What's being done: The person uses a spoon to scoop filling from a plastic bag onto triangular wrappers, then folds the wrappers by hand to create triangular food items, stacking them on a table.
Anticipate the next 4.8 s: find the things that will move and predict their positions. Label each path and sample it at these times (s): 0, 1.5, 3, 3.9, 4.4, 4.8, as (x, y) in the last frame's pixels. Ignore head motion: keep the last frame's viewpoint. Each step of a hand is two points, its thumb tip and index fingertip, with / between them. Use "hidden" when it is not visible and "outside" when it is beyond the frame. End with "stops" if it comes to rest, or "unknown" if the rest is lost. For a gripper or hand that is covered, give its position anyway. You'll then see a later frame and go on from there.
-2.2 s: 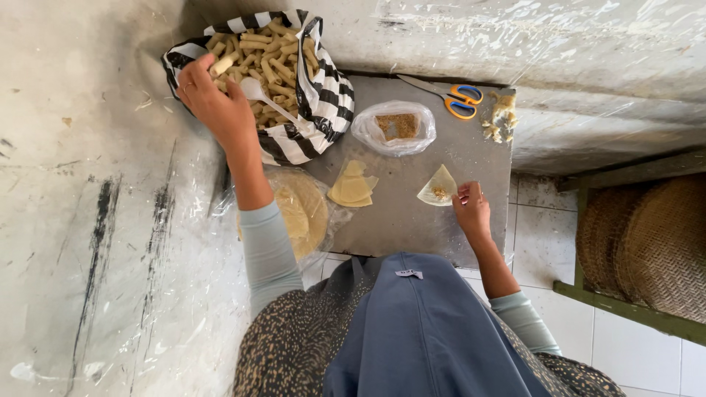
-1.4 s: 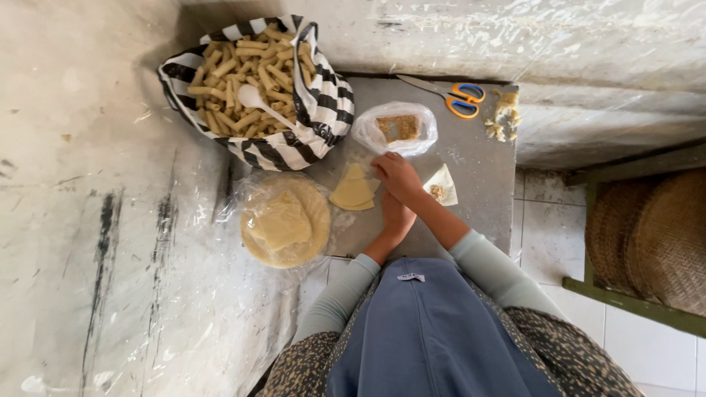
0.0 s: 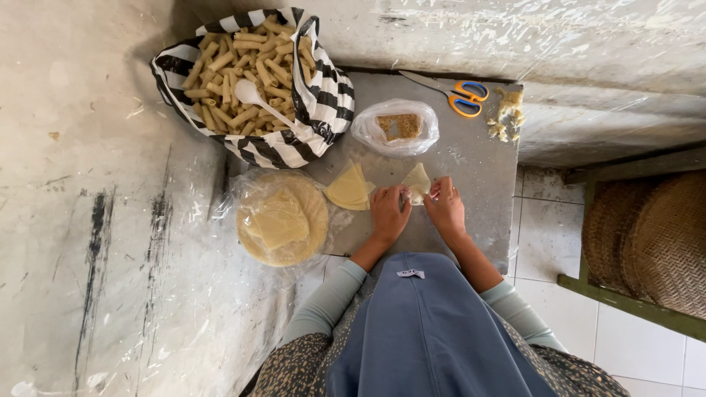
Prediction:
filled pastry wrapper: (416, 184) (416, 182) (418, 184) (418, 199) (423, 181) (309, 111)
left hand: (410, 200)/(405, 191) (403, 196)/(408, 189) (412, 190)/(407, 188) (404, 196)/(403, 191) (348, 190)/(342, 182) (354, 184)/(350, 183)
right hand: (425, 197)/(435, 188) (415, 208)/(416, 193) (419, 192)/(421, 190) (431, 214)/(420, 202) (434, 196)/(425, 167) (317, 122)/(318, 115)

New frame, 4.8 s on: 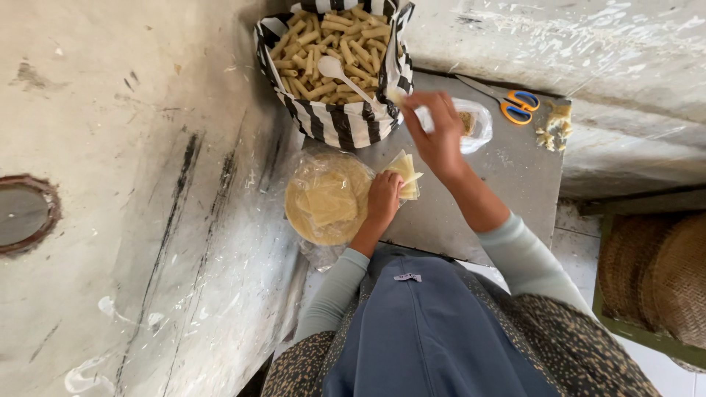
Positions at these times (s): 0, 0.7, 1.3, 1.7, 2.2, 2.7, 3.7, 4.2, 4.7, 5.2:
triangular pastry wrapper: (405, 176) (403, 170) (465, 187) (471, 175) (540, 164) (513, 162) stops
triangular pastry wrapper: hidden hidden hidden hidden (452, 193) (453, 190) (520, 167) (494, 181) (503, 173) (503, 173)
triangular pastry wrapper: hidden hidden hidden hidden hidden hidden (440, 200) (438, 198) (466, 181) (467, 195)
left hand: (402, 182)/(399, 181) (385, 163)/(382, 161) (436, 170)/(466, 179) (441, 169)/(470, 173) (425, 176)/(453, 183) (424, 174)/(455, 181) (427, 190)/(440, 191) (422, 189)/(436, 189) (426, 171)/(461, 177) (441, 191)/(456, 193)
right hand: (405, 109)/(409, 102) (413, 174)/(419, 163) (473, 183)/(480, 176) (454, 201)/(459, 192) (513, 186)/(516, 185) (471, 195)/(479, 183) (502, 190)/(501, 178) (482, 205)/(474, 191) (452, 207)/(458, 195) (490, 196)/(483, 196)

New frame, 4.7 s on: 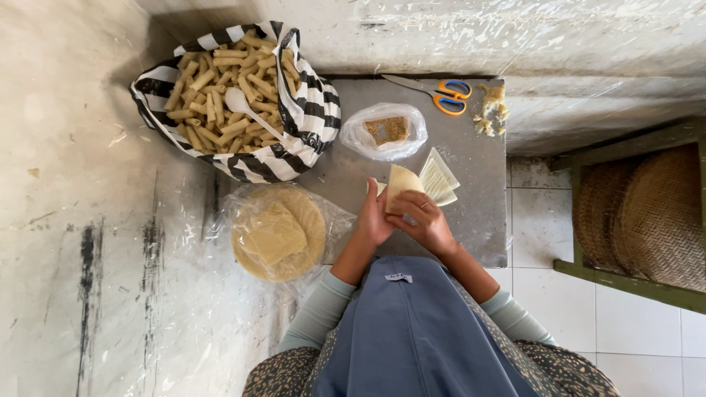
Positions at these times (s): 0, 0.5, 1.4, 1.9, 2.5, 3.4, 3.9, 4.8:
triangular pastry wrapper: (403, 186) (412, 195) (425, 191) (431, 188) stops
triangular pastry wrapper: hidden (397, 209) (389, 201) (404, 200) (454, 194) (426, 197) stops
triangular pastry wrapper: hidden hidden hidden hidden (387, 207) (381, 206) (395, 206) (427, 214)
left hand: (366, 179)/(403, 178) (387, 194)/(403, 193) (364, 192)/(390, 191) (391, 197)/(405, 195) (377, 204)/(383, 201) (374, 205)/(379, 198) (390, 203)/(394, 198) (420, 211)/(418, 201)
right hand: (396, 215)/(398, 202) (437, 190)/(430, 190) (415, 204)/(423, 191) (423, 199)/(416, 196) (453, 192)/(449, 186) (434, 208)/(423, 194) (430, 216)/(432, 193) (432, 216)/(443, 206)

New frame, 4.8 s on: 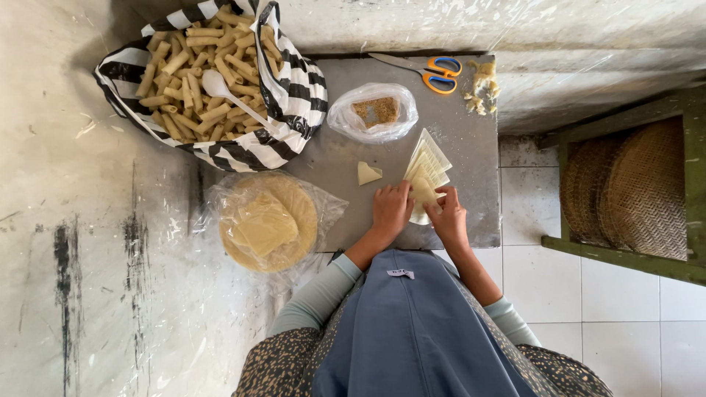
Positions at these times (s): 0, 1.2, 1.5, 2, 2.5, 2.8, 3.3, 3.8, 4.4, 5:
left hand: (413, 199)/(411, 189) (411, 198)/(419, 180) (412, 197)/(419, 179) (409, 197)/(411, 181) (408, 198)/(408, 183) (406, 199)/(405, 184) stops
right hand: (425, 203)/(437, 192) (426, 205)/(430, 183) (439, 185)/(441, 168) (502, 108)/(481, 83) (497, 95)/(474, 84) (496, 100)/(479, 94) (432, 191)/(418, 184) (448, 193)/(423, 184) (454, 182)/(416, 181) (460, 141)/(415, 141)

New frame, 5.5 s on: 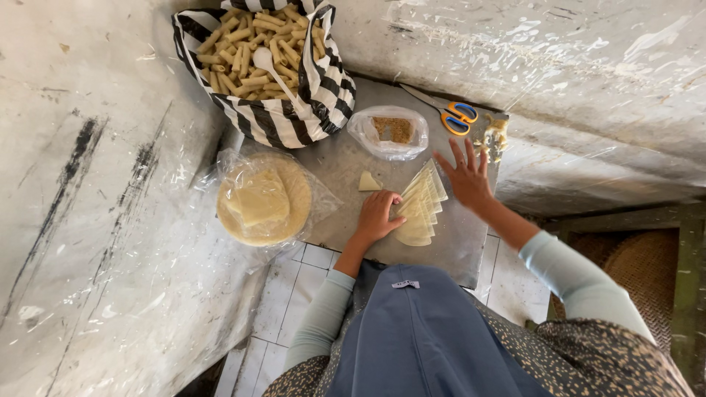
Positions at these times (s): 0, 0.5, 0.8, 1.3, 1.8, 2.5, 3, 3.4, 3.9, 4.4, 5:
white plastic spoon: (275, 74) (275, 74) (275, 74) (275, 74) (275, 74) (357, 68) (408, 130) (413, 135) (410, 137) (420, 138) (431, 186)
left hand: (404, 219)/(399, 201) (402, 218)/(398, 200) (402, 216)/(398, 200) (403, 211)/(399, 197) (401, 208)/(397, 197) (402, 207)/(398, 199) (406, 211)/(403, 202) (406, 212)/(402, 202) (406, 213)/(402, 204) (401, 207)/(397, 203) (393, 225)/(384, 219)
right hand: (463, 178)/(434, 154) (470, 210)/(444, 191) (456, 187)/(442, 161) (414, 112)/(418, 90) (340, 83)/(337, 65) (367, 85)/(368, 74) (415, 138)/(414, 130) (418, 138)/(418, 133) (415, 139)/(410, 137) (430, 137)/(422, 135) (470, 191)/(456, 188)

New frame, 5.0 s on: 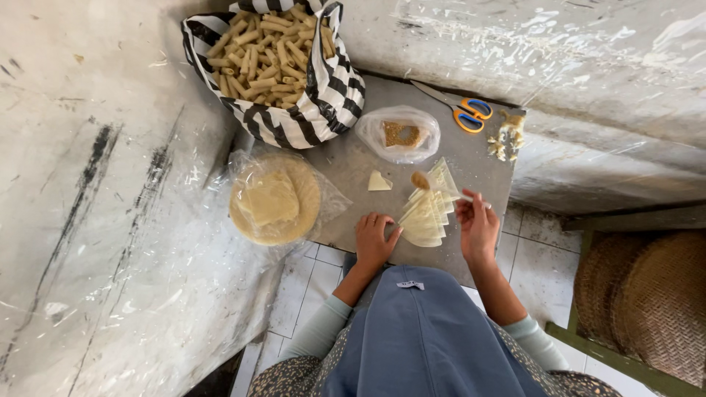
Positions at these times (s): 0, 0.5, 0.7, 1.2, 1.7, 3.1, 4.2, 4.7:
white plastic spoon: (439, 190) (442, 235) (443, 234) (449, 227) (446, 226) (450, 211) (457, 202) (457, 201)
triangular pastry wrapper: (435, 207) (435, 207) (435, 207) (435, 207) (435, 207) (435, 207) (417, 239) (424, 243)
triangular pastry wrapper: (428, 219) (428, 219) (428, 219) (428, 219) (428, 219) (388, 237) (378, 240) (378, 240)
triangular pastry wrapper: (421, 230) (421, 230) (421, 230) (400, 231) (361, 219) stops
left hand: (400, 229)/(392, 223) (405, 233)/(396, 230) (407, 232)/(399, 229) (386, 233)/(379, 224) (352, 227)/(342, 220) (367, 241)/(363, 234) (419, 275)/(410, 257) (425, 229)/(418, 211)
right hand: (479, 196)/(465, 192) (470, 243)/(459, 237) (474, 243)/(462, 237) (481, 237)/(468, 231) (476, 236)/(465, 230) (479, 221)/(468, 214) (487, 216)/(476, 209) (489, 213)/(477, 207)

